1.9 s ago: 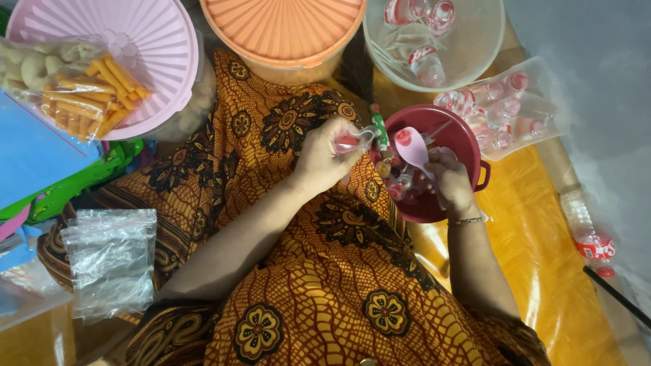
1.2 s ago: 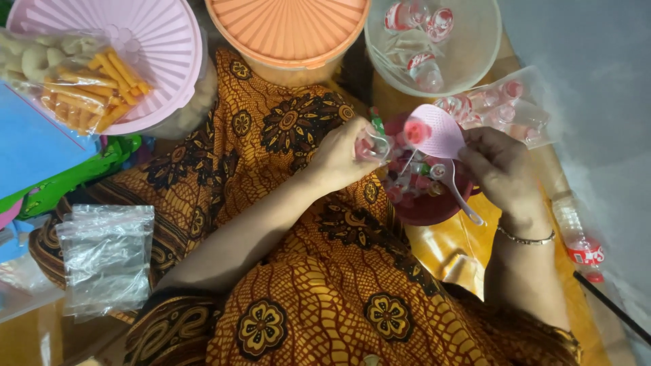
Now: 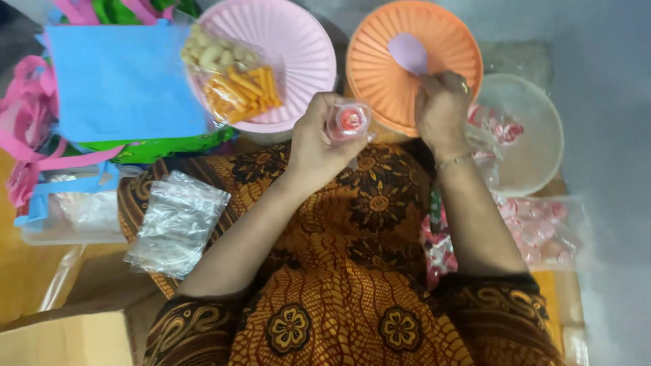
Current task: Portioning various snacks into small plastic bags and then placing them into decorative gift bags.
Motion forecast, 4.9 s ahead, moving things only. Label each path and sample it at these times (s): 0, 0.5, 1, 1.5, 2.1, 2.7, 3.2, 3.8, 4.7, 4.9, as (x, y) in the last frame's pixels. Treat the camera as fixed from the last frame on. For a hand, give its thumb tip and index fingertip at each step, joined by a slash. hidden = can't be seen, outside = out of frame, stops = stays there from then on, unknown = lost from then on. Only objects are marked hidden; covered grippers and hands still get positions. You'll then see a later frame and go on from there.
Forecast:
small clear plastic bag of jelly cups: (349, 122) (304, 80) (304, 92) (326, 120) (330, 134) (321, 147) (333, 141) (311, 113) (302, 89) (302, 92)
lilac plastic rice spoon: (414, 61) (407, 73) stops
small red jelly cup: (350, 120) (303, 79) (312, 83) (331, 108) (333, 125) hidden hidden hidden hidden hidden
left hand: (367, 136)/(344, 105) (322, 89)/(295, 65) (322, 124)/(302, 69) (318, 161)/(318, 127) (321, 173)/(325, 126) (322, 148)/(329, 150) (335, 162)/(336, 128) (295, 109)/(308, 93) (289, 88)/(295, 83) (296, 91)/(296, 85)
right hand: (420, 90)/(417, 77) (320, 91)/(313, 58) (333, 80)/(334, 77) (362, 107)/(365, 104) (350, 125)/(349, 116) (336, 146)/(338, 145) (355, 137)/(359, 127) (325, 106)/(332, 89) (321, 81)/(323, 75) (317, 82)/(319, 77)

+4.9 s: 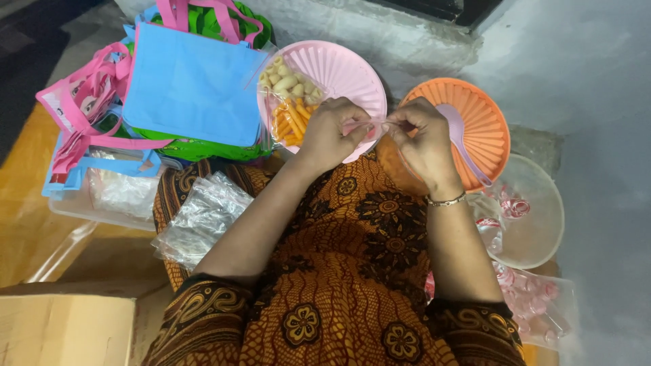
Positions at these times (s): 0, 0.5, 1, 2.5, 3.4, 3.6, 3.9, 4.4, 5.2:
left hand: (365, 128)/(368, 123) (367, 129)/(367, 129) (372, 132)/(372, 125) (354, 141)/(354, 137) (364, 141)/(362, 141) (368, 138)/(365, 141) (366, 136)/(362, 138) (363, 131)/(360, 133) (364, 129)/(362, 136)
right hand: (385, 125)/(389, 122) (391, 127)/(392, 126) (389, 129)/(391, 129) (386, 133)/(384, 129) (376, 141)/(377, 139) (377, 136)/(377, 137) (374, 133)/(377, 136) (396, 122)/(400, 126) (397, 108)/(400, 113)

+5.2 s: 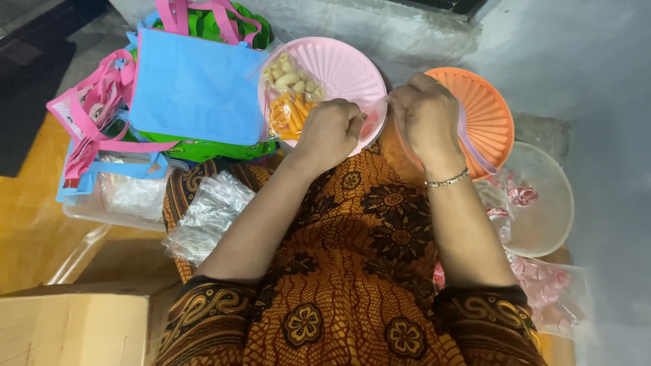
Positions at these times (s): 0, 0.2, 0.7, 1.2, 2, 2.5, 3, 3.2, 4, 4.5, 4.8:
small clear plastic bag of jelly cups: (371, 118) (358, 114) (329, 116) stops
pink LOL Surprise gift bag: (90, 104) (90, 104) (90, 104) (90, 104) (90, 104) (81, 108) (83, 120) (83, 124) (236, 173) (307, 112) (347, 93)
left hand: (357, 122)/(356, 129) (343, 119)/(343, 123) (265, 110)/(262, 105) (181, 108)/(169, 104) (89, 151)/(60, 144) (94, 132)/(76, 138) (97, 153)/(80, 147) (78, 141)/(70, 143) (215, 121)/(199, 78) (214, 118)/(172, 84) (278, 148)/(248, 123)
right hand: (389, 99)/(392, 104) (369, 90)/(370, 89) (339, 109)/(333, 87) (279, 177)/(271, 168) (250, 228)/(237, 218) (250, 227)/(240, 217) (254, 226)/(249, 218) (257, 226)/(252, 217) (237, 209)/(235, 151) (340, 147)/(338, 128) (389, 145)/(393, 123)

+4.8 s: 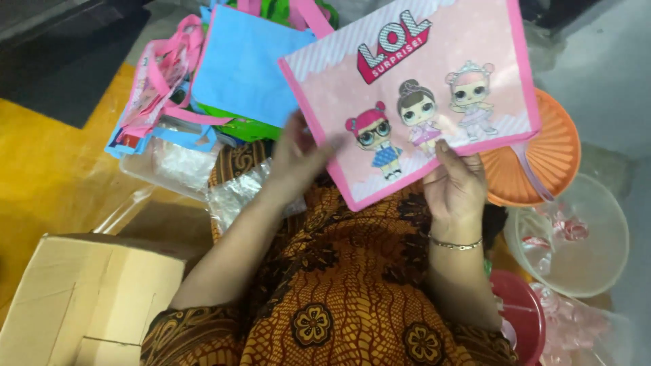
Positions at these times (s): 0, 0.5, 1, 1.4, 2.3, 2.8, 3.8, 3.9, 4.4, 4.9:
pink LOL Surprise gift bag: (412, 91) (434, 124) (524, 118) (476, 143) (487, 144) (491, 142) (485, 142) (478, 139) (473, 138) (547, 93)
dark feather duster: (493, 222) (493, 222) (493, 222) (498, 226) (500, 174) (450, 182) (449, 183) (501, 183) (517, 184) (567, 195)
left hand: (340, 137)/(311, 107) (421, 154)/(434, 130) (475, 144)/(478, 105) (416, 163)/(412, 123) (422, 158)/(422, 116) (417, 156)/(421, 116) (416, 143)/(417, 116) (416, 143)/(418, 116) (415, 147)/(419, 123) (485, 138)/(535, 99)
right hand: (447, 152)/(455, 130) (531, 213)/(527, 206) (501, 233)/(508, 252) (496, 244)/(502, 226) (466, 273)/(472, 247) (464, 283)/(466, 258) (464, 276)/(463, 257) (482, 270)/(489, 253) (484, 276)/(494, 251) (526, 290)/(531, 268)

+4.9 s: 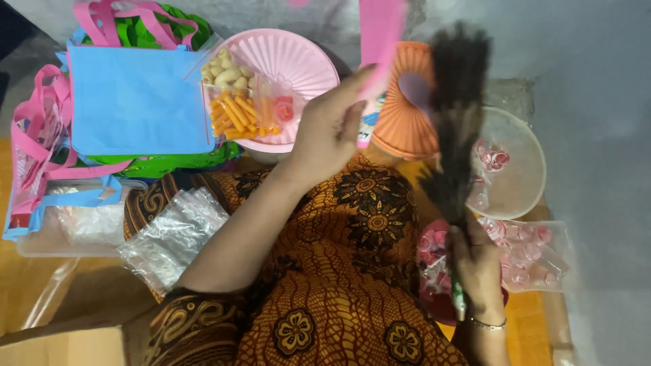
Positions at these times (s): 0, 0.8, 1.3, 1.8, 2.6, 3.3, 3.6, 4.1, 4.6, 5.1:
pink LOL Surprise gift bag: (378, 61) (361, 110) (360, 111) (359, 108) (357, 107) (358, 109) (354, 108) (354, 104) (346, 124) (379, 115)
dark feather duster: (456, 137) (381, 143) (413, 129) (410, 126) (420, 137) (433, 191) (423, 196) (424, 171) hidden hidden
left hand: (356, 115)/(374, 68) (333, 159)/(339, 155) (329, 161)/(339, 155) (327, 168)/(337, 156) (343, 164)/(344, 151) (405, 172)/(406, 151) (395, 164)/(395, 157) (362, 126)/(363, 127) (353, 153)/(356, 154) (385, 158)/(378, 135)
right hand: (453, 234)/(452, 212) (410, 228)/(411, 210) (414, 210)/(415, 192) (408, 210)/(411, 188) (426, 228)/(425, 215) (429, 236)/(435, 219) (420, 239)/(433, 221) (407, 191)/(417, 168) (396, 136)/(385, 140) (387, 154)/(385, 160)

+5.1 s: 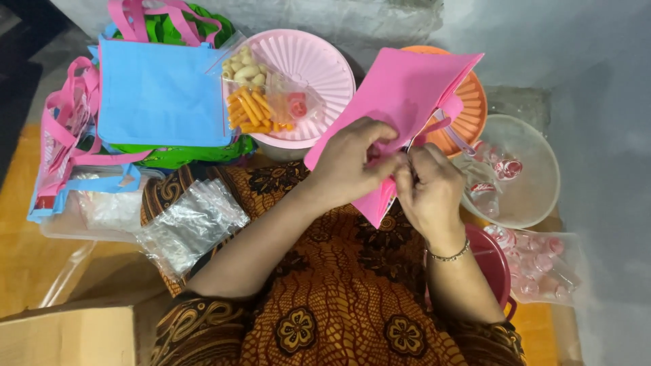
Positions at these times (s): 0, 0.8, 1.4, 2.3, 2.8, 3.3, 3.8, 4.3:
pink LOL Surprise gift bag: (397, 117) (393, 155) (379, 187) (396, 174) (368, 177) (372, 185) (372, 182) (361, 187)
left hand: (400, 160)/(395, 137) (323, 161)/(346, 141) (292, 181)/(316, 152) (331, 182)/(358, 132) (303, 168)/(322, 118) (313, 180)/(338, 131) (315, 184)/(338, 129) (317, 186)/(336, 142)
right hand: (402, 156)/(400, 162) (452, 177)/(446, 188) (464, 215)/(459, 215) (360, 185)/(355, 163) (362, 202)/(356, 182) (344, 210)/(341, 187) (357, 195)/(363, 185) (306, 127)/(304, 73)

